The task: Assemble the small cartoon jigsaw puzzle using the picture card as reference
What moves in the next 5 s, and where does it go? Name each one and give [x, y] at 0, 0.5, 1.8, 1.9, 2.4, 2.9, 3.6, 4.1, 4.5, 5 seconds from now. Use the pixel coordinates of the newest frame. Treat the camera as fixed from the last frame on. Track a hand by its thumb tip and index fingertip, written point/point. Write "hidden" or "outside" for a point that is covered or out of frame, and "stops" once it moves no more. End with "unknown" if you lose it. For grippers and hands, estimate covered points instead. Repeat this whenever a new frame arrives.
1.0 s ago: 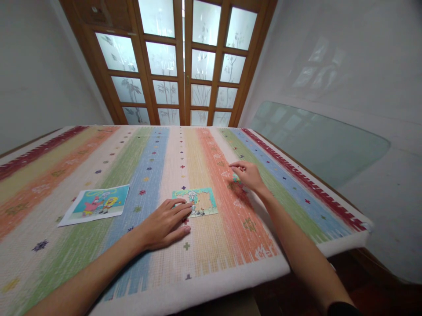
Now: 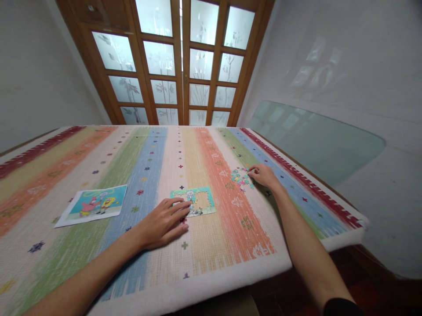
small jigsaw piece: hidden hidden hidden hidden [240, 169] [240, 169] [192, 202] [192, 205] [193, 206] hidden
right hand: [249, 173]/[248, 172] [254, 174]/[251, 174] [244, 174]/[236, 174] [244, 175]/[237, 175] [244, 169]/[241, 166] [241, 170]/[241, 171] [196, 203]/[193, 205] [193, 205]/[193, 206] [196, 207]/[195, 208] [220, 182]/[215, 187]

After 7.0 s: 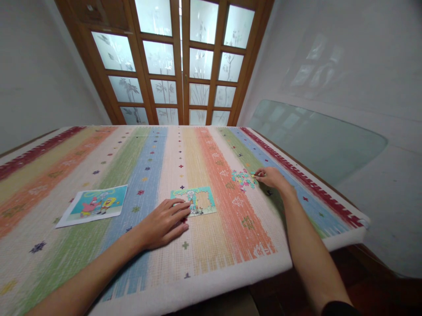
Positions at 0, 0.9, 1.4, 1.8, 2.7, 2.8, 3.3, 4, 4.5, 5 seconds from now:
small jigsaw piece: [255, 176] [255, 178] [219, 185] [198, 198] [198, 200] [198, 200] hidden hidden hidden hidden
small jigsaw piece: hidden hidden hidden hidden hidden hidden hidden [241, 178] [239, 180] [203, 195]
right hand: [257, 178]/[255, 178] [256, 179]/[259, 180] [221, 187]/[219, 185] [200, 201]/[197, 202] [199, 202]/[199, 203] [199, 202]/[199, 204] [220, 172]/[217, 174] [241, 180]/[240, 181] [240, 182]/[240, 181] [203, 197]/[204, 198]

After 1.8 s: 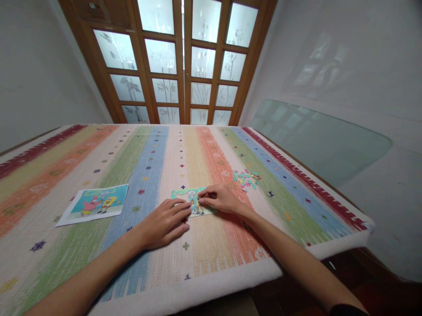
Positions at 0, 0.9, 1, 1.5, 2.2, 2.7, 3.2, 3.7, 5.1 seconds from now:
small jigsaw piece: hidden hidden hidden hidden [243, 178] [241, 180] [204, 195] [200, 197] hidden
right hand: [201, 201]/[197, 202] [200, 202]/[200, 204] [200, 202]/[200, 204] [222, 172]/[219, 174] [242, 181]/[242, 181] [241, 183]/[241, 181] [204, 197]/[205, 198] [202, 199]/[203, 201] [245, 173]/[239, 171]

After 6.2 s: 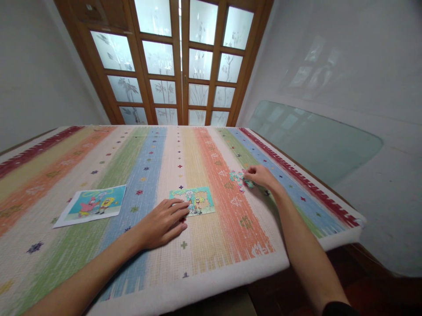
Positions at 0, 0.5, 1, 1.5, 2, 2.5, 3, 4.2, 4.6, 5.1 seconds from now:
small jigsaw piece: [244, 174] [211, 193] [199, 206] [197, 206] [197, 206] hidden hidden hidden hidden hidden
small jigsaw piece: hidden hidden hidden hidden hidden hidden [253, 177] [253, 181] [239, 175] [204, 200]
right hand: [246, 176]/[247, 178] [213, 198]/[211, 194] [199, 212]/[199, 207] [198, 207]/[198, 208] [198, 207]/[198, 208] [231, 171]/[225, 172] [259, 172]/[251, 172] [254, 184]/[254, 183] [240, 177]/[238, 175] [205, 203]/[203, 203]

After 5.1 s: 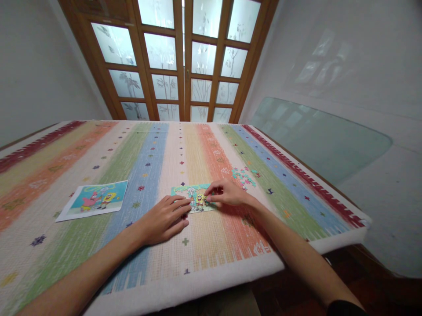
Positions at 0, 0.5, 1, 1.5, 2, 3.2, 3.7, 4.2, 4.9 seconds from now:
left hand: [186, 221]/[194, 212] [186, 221]/[194, 212] [186, 221]/[194, 212] [186, 222]/[194, 212] [186, 221]/[194, 210] [186, 221]/[195, 211] [185, 219]/[195, 210] [185, 219]/[195, 211] [173, 211]/[192, 201]
right hand: [207, 200]/[205, 199] [205, 202]/[201, 203] [206, 202]/[203, 204] [219, 178]/[218, 180] [256, 173]/[248, 173] [255, 175]/[256, 175] [254, 175]/[253, 175] [254, 175]/[247, 172] [256, 175]/[254, 175]

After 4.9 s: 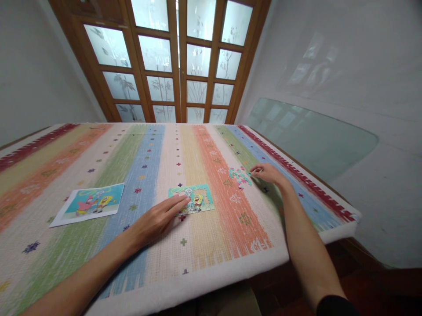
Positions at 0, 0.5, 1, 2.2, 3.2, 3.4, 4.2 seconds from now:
left hand: [170, 212]/[189, 202] [171, 212]/[188, 204] [177, 212]/[188, 205] [177, 208]/[176, 193] stops
right hand: [252, 174]/[250, 174] [240, 176]/[238, 176] [239, 182]/[239, 179] [250, 173]/[245, 173] stops

